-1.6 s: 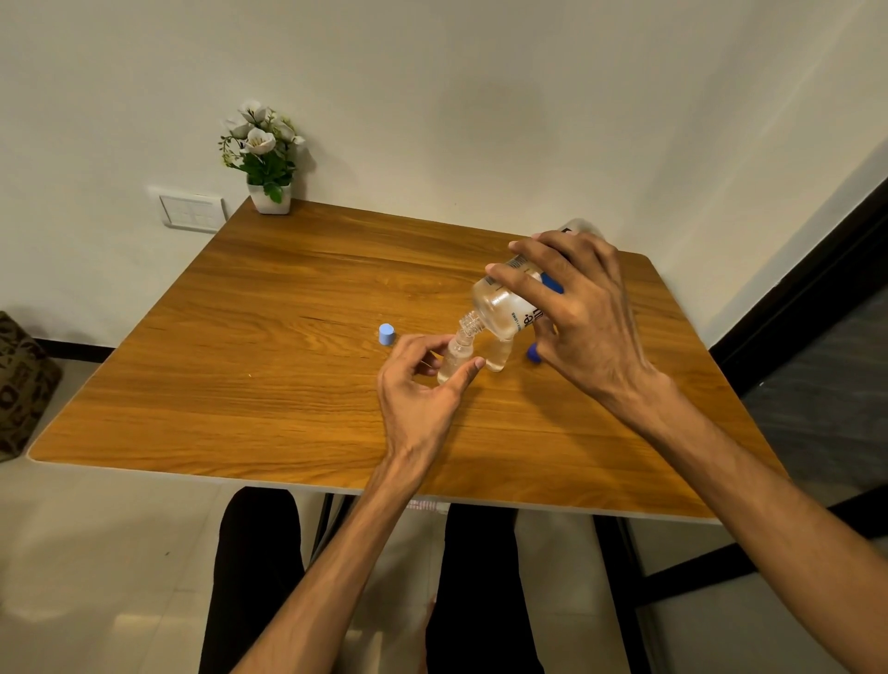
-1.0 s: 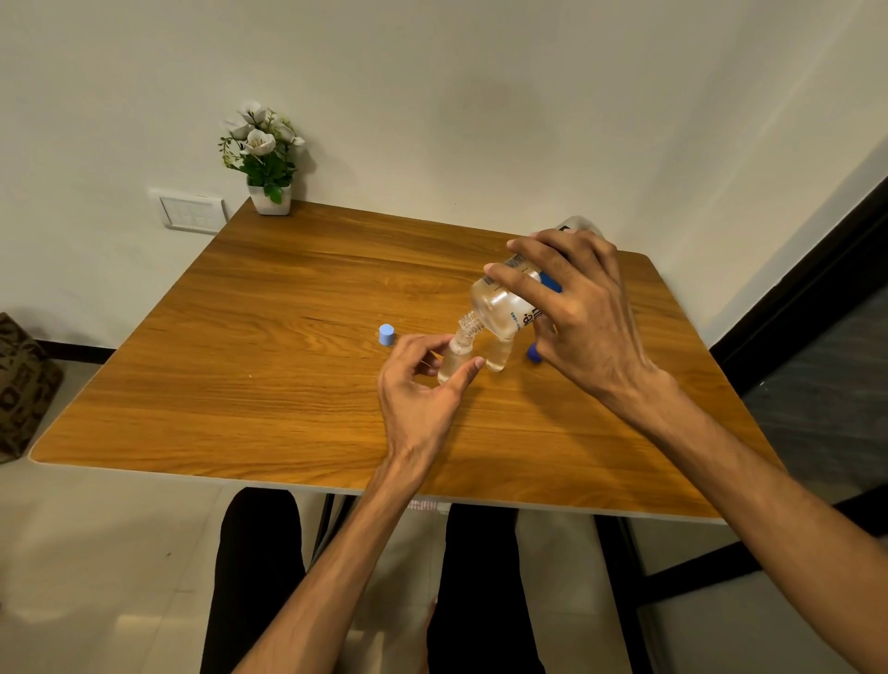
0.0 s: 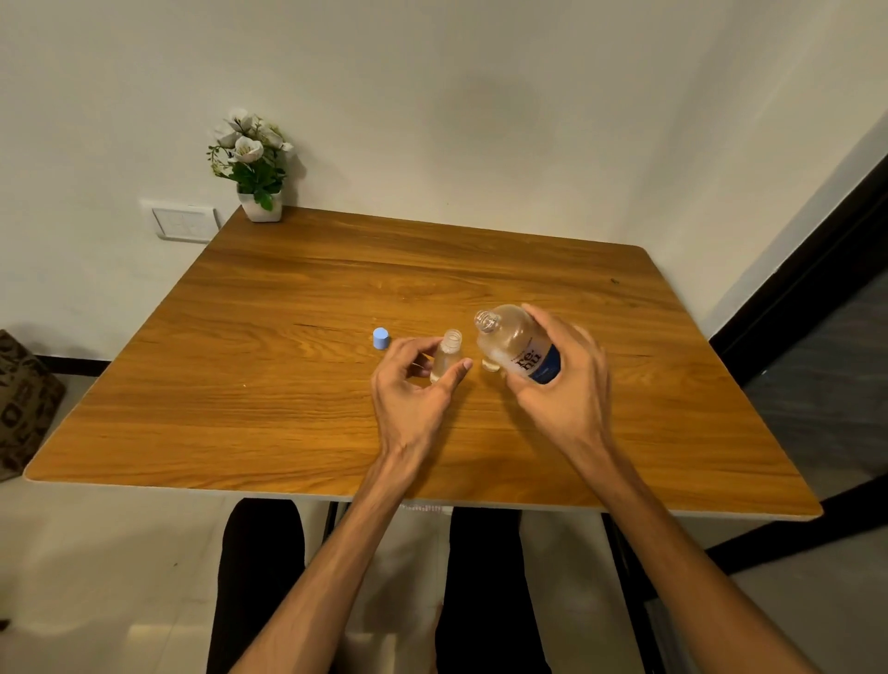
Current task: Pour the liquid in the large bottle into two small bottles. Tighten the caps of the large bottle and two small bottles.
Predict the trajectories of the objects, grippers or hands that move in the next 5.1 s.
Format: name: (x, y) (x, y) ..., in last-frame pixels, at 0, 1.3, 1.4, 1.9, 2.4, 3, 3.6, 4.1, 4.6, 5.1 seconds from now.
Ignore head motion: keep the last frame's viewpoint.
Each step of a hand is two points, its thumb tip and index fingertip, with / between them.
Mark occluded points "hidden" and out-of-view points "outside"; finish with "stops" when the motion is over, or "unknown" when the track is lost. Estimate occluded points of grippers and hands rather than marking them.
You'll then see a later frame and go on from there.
large clear bottle with label: (522, 346) (590, 375) (606, 377) (622, 378) (605, 382) (596, 385) (595, 386) (594, 385) (590, 383) (585, 378)
dark blue bottle cap: (530, 352) (530, 352) (536, 350) (563, 342) (603, 330) (606, 337) (616, 337) (617, 339) (522, 386) (443, 425)
small clear bottle: (447, 354) (427, 363) stops
left hand: (468, 361)/(443, 341) (534, 372)/(537, 360) (562, 354)/(564, 336) (563, 339)/(552, 335) (629, 336)/(602, 334) (613, 346)/(611, 332) (617, 337)/(617, 328) (612, 327)/(605, 327) (589, 331)/(603, 317) (511, 395)/(508, 371)
right hand: (504, 376)/(526, 310) (558, 385)/(605, 351) (572, 386)/(619, 352) (589, 387)/(637, 352) (566, 389)/(616, 339) (563, 396)/(604, 346) (568, 396)/(604, 350) (566, 398)/(600, 350) (566, 400)/(599, 352) (554, 398)/(597, 358)

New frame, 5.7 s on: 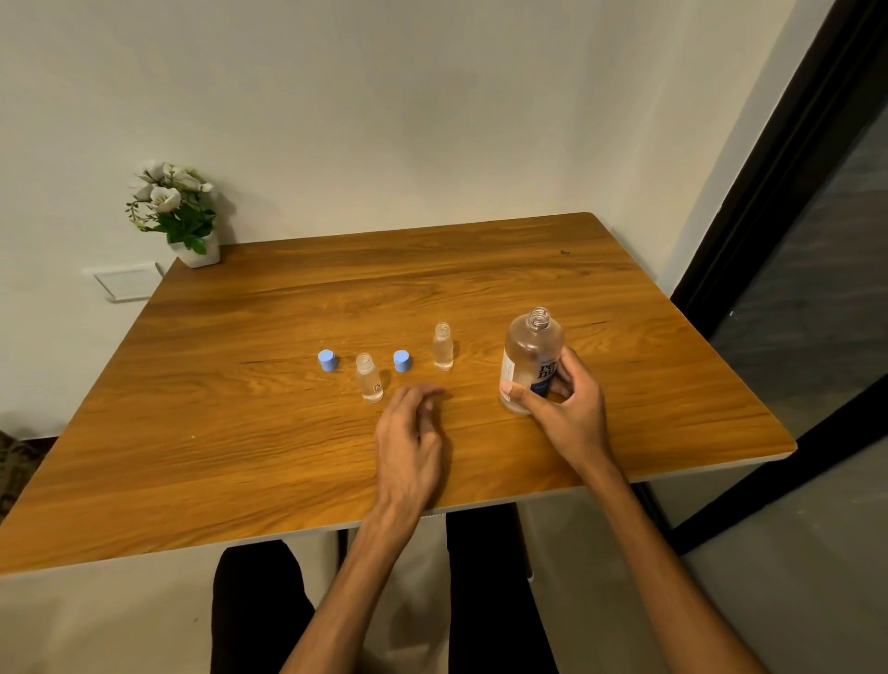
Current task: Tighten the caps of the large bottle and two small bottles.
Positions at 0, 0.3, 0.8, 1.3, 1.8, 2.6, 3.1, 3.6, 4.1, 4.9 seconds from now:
large clear bottle with label: (530, 361) (543, 361) (554, 359) (556, 358) (550, 359) stops
dark blue bottle cap: (447, 361) (482, 315) (558, 306) stops
small clear bottle: (443, 346) (443, 346) (443, 346) (443, 346) (443, 346) (443, 346) (452, 349) (471, 376) (484, 397) (472, 389)
small light blue cap: (402, 360) (402, 360) (402, 360) (402, 360) (402, 360) hidden hidden (468, 348) (480, 378) (470, 368)
left hand: (425, 401)/(446, 389) (466, 304)/(504, 296) (580, 306)/(553, 300) (573, 302)/(569, 301) (566, 313)/(565, 283) (415, 340)/(403, 322) (424, 344)/(410, 334) (487, 349)/(467, 352) (481, 390)/(496, 383) (481, 377)/(477, 342)
right hand: (505, 387)/(534, 342) (519, 387)/(551, 336) (527, 384)/(549, 335) (529, 384)/(548, 334) (520, 391)/(556, 337) (431, 370)/(464, 330) (435, 357)/(446, 343) (456, 382)/(465, 364) (466, 396)/(474, 395) (468, 402)/(460, 387)

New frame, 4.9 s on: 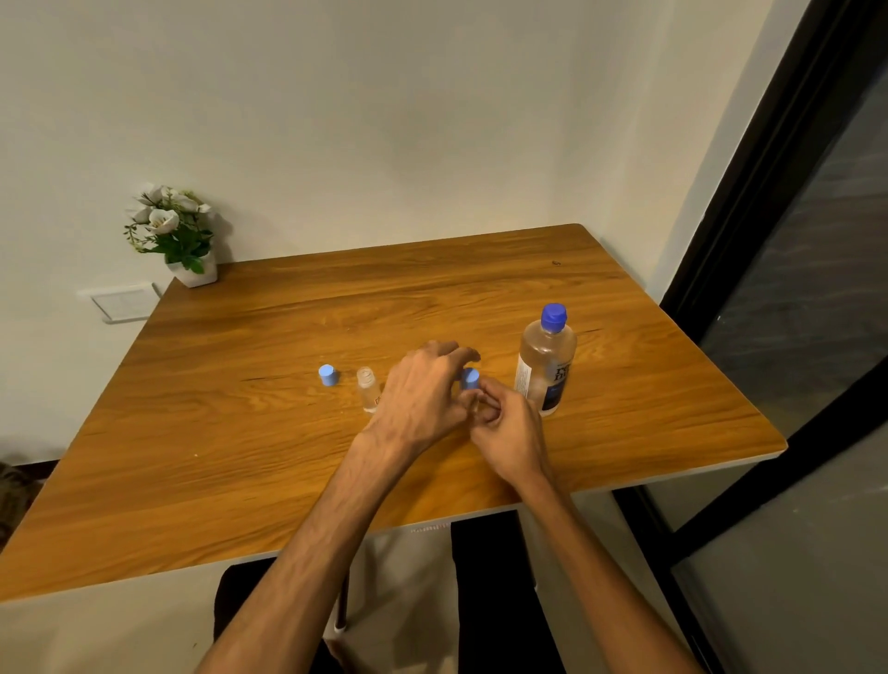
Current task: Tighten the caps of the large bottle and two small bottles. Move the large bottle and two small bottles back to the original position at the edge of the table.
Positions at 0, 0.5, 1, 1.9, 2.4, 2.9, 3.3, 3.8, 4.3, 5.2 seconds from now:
large clear bottle with label: (545, 364) (545, 364) (545, 364) (545, 364) (545, 364) (545, 364) (545, 364) (545, 364) (544, 363) (340, 246)
dark blue bottle cap: (554, 317) (554, 317) (554, 317) (554, 317) (554, 317) (554, 317) (554, 317) (554, 317) (551, 317) (333, 204)
small clear bottle: (369, 389) (369, 389) (372, 392) (385, 408) stops
small clear bottle: (473, 399) (467, 400) (467, 400) (467, 400) (467, 400) (467, 400) (467, 400) (467, 400) (472, 395) (304, 299)
small light blue cap: (327, 374) (327, 374) (336, 367) (375, 386) stops
small light blue cap: (470, 378) (468, 378) (468, 378) (468, 378) (468, 378) (468, 378) (468, 378) (468, 378) (472, 379) (295, 277)
left hand: (481, 387)/(477, 353) (322, 382)/(310, 361) (342, 364)/(336, 362) (387, 392)/(371, 388) (387, 388)/(378, 375) (389, 397)/(391, 390) (388, 395)/(388, 377) (458, 382)/(451, 357) (489, 393)/(477, 355) (309, 294)/(297, 276)
right hand: (469, 412)/(461, 397) (438, 428)/(444, 413) (354, 403)/(371, 373) (374, 414)/(384, 389) (374, 409)/(383, 395) (384, 425)/(382, 398) (385, 427)/(385, 391) (540, 385)/(560, 366) (518, 382)/(561, 341) (325, 261)/(349, 225)

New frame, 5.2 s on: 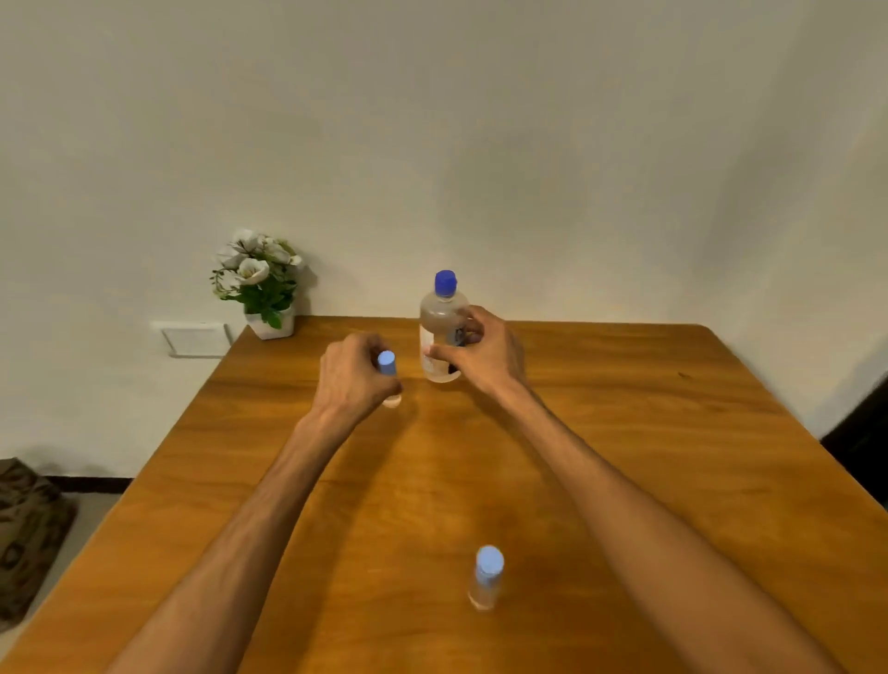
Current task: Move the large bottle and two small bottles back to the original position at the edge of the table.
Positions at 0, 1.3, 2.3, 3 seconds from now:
large clear bottle with label: (444, 332) (330, 291) stops
dark blue bottle cap: (445, 283) (322, 250) stops
small clear bottle: (484, 586) (484, 586) (481, 577) (414, 308)
small clear bottle: (390, 386) (389, 311) stops
small light blue cap: (488, 563) (488, 563) (485, 557) (413, 291)
small light blue cap: (387, 363) (386, 294) stops
left hand: (399, 384)/(388, 360) (394, 303)/(381, 293) (396, 372)/(386, 357) (391, 337)/(390, 322)
right hand: (425, 349)/(456, 307) (548, 478)/(522, 459) (463, 593)/(474, 560) (407, 316)/(410, 316)

